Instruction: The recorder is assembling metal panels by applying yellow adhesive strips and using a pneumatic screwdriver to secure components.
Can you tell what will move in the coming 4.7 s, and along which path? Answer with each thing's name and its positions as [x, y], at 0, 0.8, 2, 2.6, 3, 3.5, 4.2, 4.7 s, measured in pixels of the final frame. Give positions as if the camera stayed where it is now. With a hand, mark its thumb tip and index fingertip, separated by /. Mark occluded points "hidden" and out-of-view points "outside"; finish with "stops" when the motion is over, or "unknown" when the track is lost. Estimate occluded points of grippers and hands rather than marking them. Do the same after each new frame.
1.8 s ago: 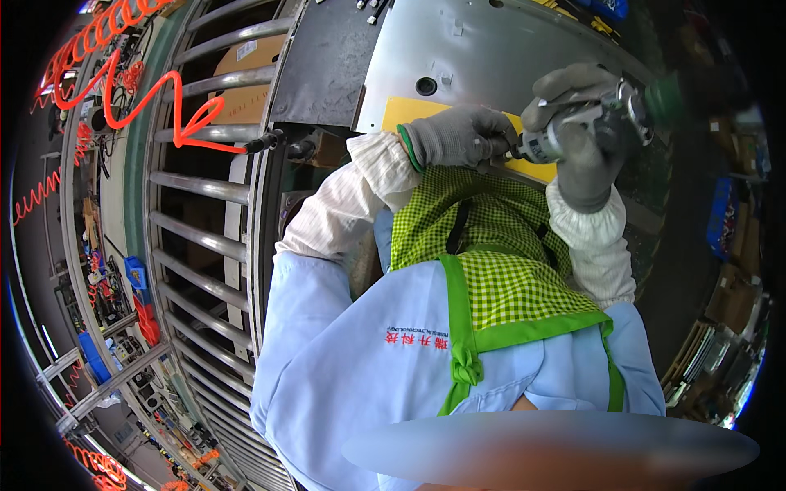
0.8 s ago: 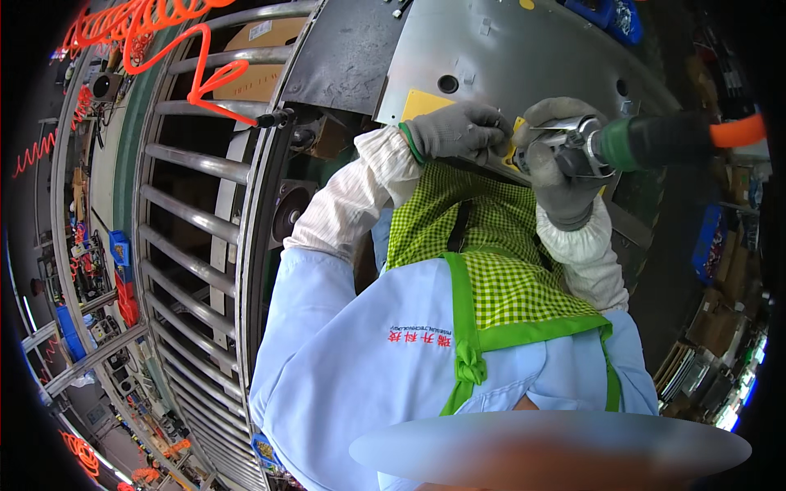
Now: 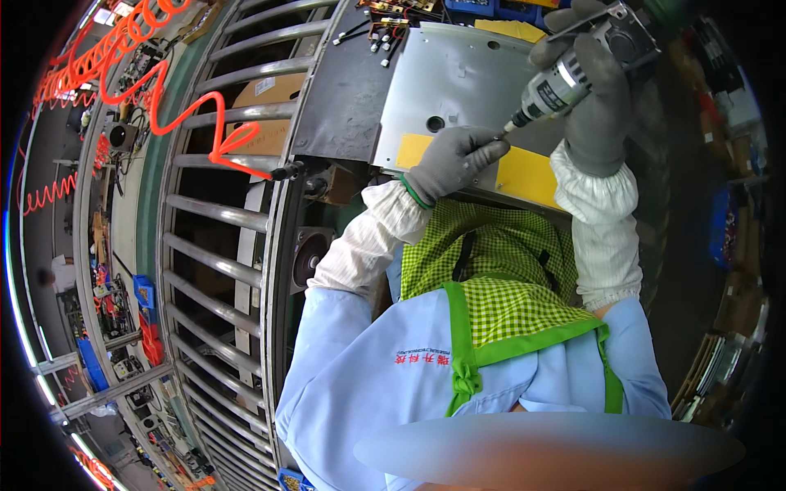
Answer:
silver pneumatic screwdriver: [580, 69] [574, 91] [551, 82] [619, 73] [677, 136] [690, 151] [690, 172] [674, 206]
small metal screw: hidden hidden hidden [462, 108] [547, 119] [576, 147] [598, 163] hidden
left hand: [503, 152]/[501, 150] [510, 164]/[506, 153] [513, 168]/[506, 145] [462, 98]/[476, 86] [535, 119]/[547, 107] [565, 135]/[579, 139] [588, 155]/[595, 169] [585, 212]/[584, 208]
right hand: [588, 48]/[572, 9] [582, 77]/[561, 32] [529, 83]/[527, 63] [619, 70]/[616, 17] [697, 129]/[698, 83] [725, 161]/[722, 108] [711, 171]/[710, 129] [677, 201]/[684, 172]

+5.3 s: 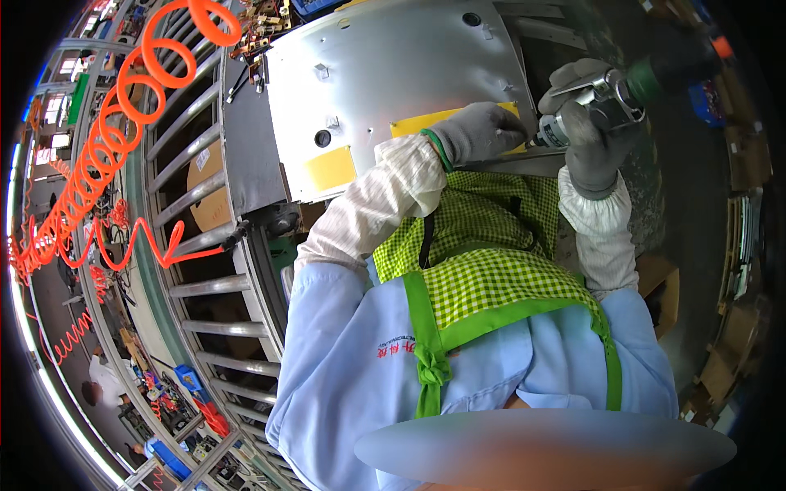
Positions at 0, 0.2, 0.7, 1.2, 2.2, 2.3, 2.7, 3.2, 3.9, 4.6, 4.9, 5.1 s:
silver pneumatic screwdriver: [592, 110] [592, 124] [579, 49] [383, 28] [332, 66] [338, 67] [360, 52] [365, 42] [327, 71] [323, 87] [325, 77] [328, 88]
small metal screw: hidden hidden [432, 103] [358, 124] hidden hidden hidden hidden hidden hidden hidden hidden
left hand: [518, 139]/[521, 135] [516, 137]/[515, 130] [424, 106]/[434, 86] [332, 128]/[358, 129] [353, 134]/[356, 132] [351, 142]/[353, 130] [372, 146]/[373, 135] [350, 144]/[358, 138] [352, 151]/[358, 133] [364, 152]/[366, 128] [365, 149]/[367, 124] [356, 157]/[353, 128]
right hand: [577, 106]/[576, 70] [565, 118]/[577, 81] [586, 8]/outside outside [319, 65]/[305, 42] [317, 60]/[306, 36] [350, 25]/outside outside [309, 58]/[296, 31] [308, 79]/[289, 47] [308, 69]/[291, 43] [314, 83]/[295, 65]

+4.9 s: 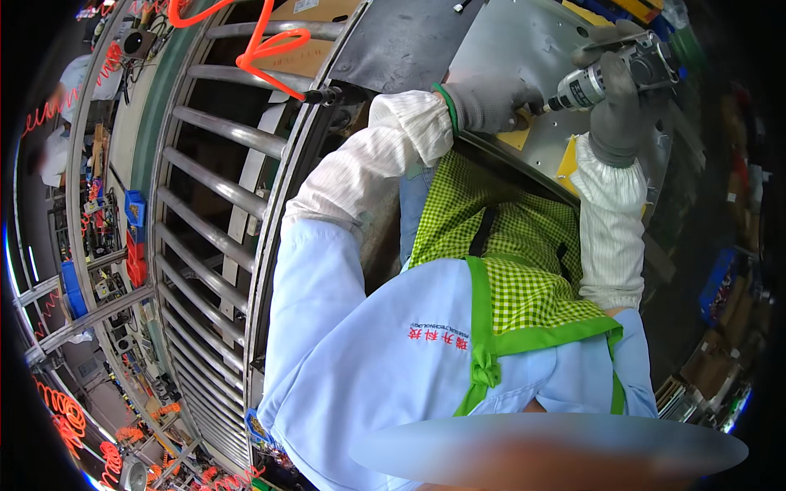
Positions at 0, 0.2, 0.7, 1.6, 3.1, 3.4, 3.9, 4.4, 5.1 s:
silver pneumatic screwdriver: [612, 77] [610, 88] [617, 95] [612, 90] [599, 75] [597, 64] [596, 67] [597, 65] [627, 47]
left hand: [521, 127]/[537, 110] [513, 127]/[529, 104] [490, 127]/[494, 93] [483, 128]/[490, 98] [493, 129]/[506, 98] [500, 184]/[498, 129] [482, 172]/[481, 128] [467, 152]/[484, 126] [437, 85]/[437, 68]
right hand: [610, 58]/[612, 27] [605, 72]/[603, 42] [614, 79]/[612, 43] [618, 76]/[621, 36] [571, 62]/[583, 32] [563, 57]/[581, 31] [556, 57]/[574, 32] [560, 54]/[573, 33] [629, 40]/outside

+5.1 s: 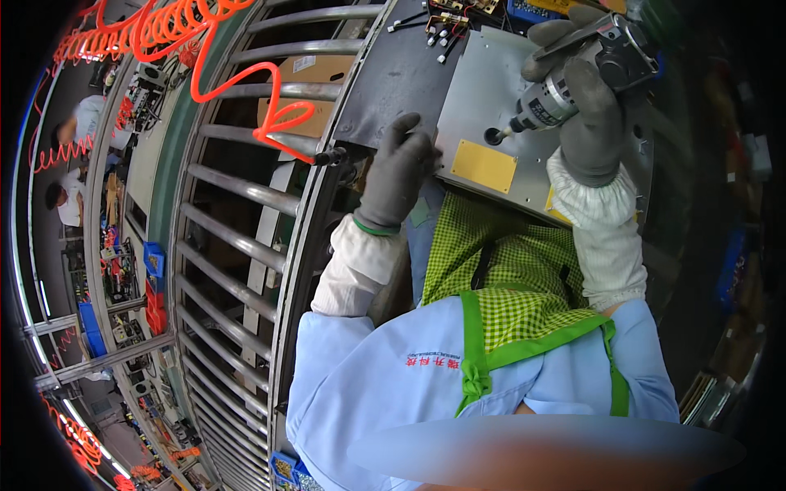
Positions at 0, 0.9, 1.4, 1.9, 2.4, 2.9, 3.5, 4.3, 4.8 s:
silver pneumatic screwdriver: [580, 79] [538, 74] [519, 84] [495, 98] [480, 103] [468, 96] [697, 110] [695, 134] [693, 124]
left hand: [429, 140]/[427, 123] [468, 155]/[457, 144] [474, 175]/[462, 155] [469, 195]/[457, 159] [468, 190]/[446, 160] [467, 185]/[446, 155] [608, 70]/[615, 55] [632, 38]/[629, 38] [641, 28]/[640, 26]
right hand: [579, 72]/[571, 17] [559, 46]/[534, 5] [533, 67]/[501, 20] [485, 96]/[475, 52] [456, 105]/[457, 64] [439, 102]/[445, 73] [680, 124]/[691, 89] [688, 141]/[690, 111] [685, 136]/[689, 108]

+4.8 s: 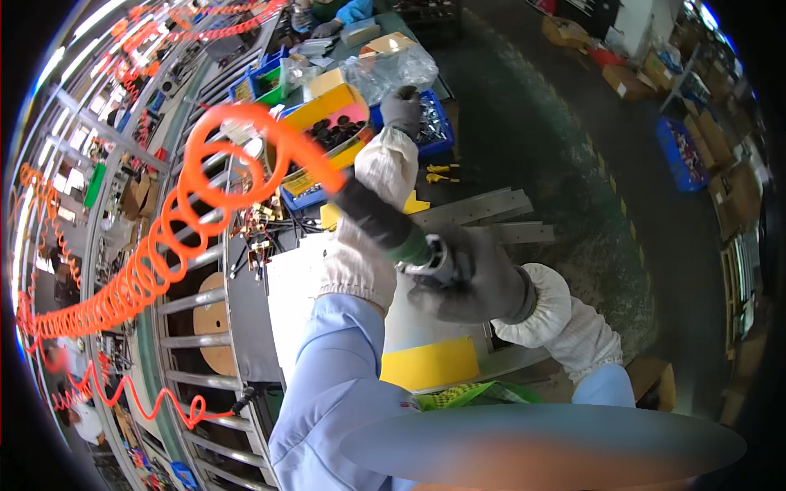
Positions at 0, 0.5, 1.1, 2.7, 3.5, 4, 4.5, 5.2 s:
silver pneumatic screwdriver: [430, 260] [339, 325] [267, 367] [253, 382] [235, 364] [253, 379] [259, 375] [296, 348]
small metal screw: hidden [317, 305] [296, 358] hidden hidden hidden hidden hidden
small metal screw: hidden hidden hidden hidden hidden [293, 362] [298, 356] [306, 347]
left hand: [416, 93]/[417, 90] [300, 286]/[309, 285] [286, 358]/[296, 360] [315, 378]/[306, 354] [274, 374]/[277, 356] [286, 370]/[287, 346] [307, 366]/[311, 352] [292, 354]/[305, 343]
right hand: [418, 293]/[411, 250] [314, 322]/[304, 282] [251, 363]/[220, 315] [246, 384]/[231, 363] [224, 364]/[209, 342] [238, 377]/[208, 337] [240, 377]/[228, 345] [289, 347]/[260, 288]

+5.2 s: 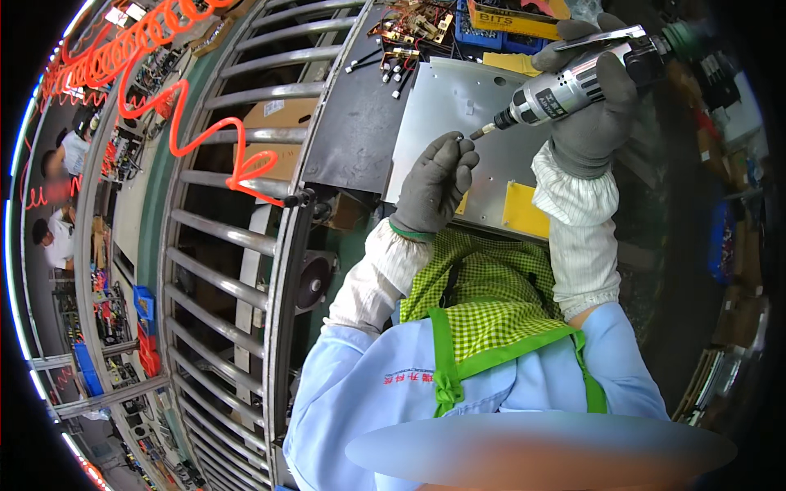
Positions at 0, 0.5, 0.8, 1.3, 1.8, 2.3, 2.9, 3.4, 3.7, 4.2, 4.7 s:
silver pneumatic screwdriver: [575, 86] [551, 102] [535, 116] [516, 116] [503, 147] [493, 153] [468, 159] [477, 146] [482, 146] [486, 151] [491, 149]
small metal screw: [461, 140] [466, 151] [456, 161] hidden hidden hidden hidden hidden hidden hidden hidden
left hand: [442, 140]/[457, 137] [445, 147]/[463, 157] [439, 157]/[453, 174] [462, 203]/[461, 186] [458, 229]/[462, 203] [445, 221]/[446, 211] stops
right hand: [610, 70]/[594, 22] [588, 93]/[573, 33] [573, 108]/[555, 43] [521, 97]/[511, 61] [490, 143]/[484, 105] [454, 175]/[466, 122] [454, 167]/[444, 131] [445, 161]/[450, 117] [446, 163]/[460, 125] [455, 157]/[468, 113] [459, 153]/[465, 110]

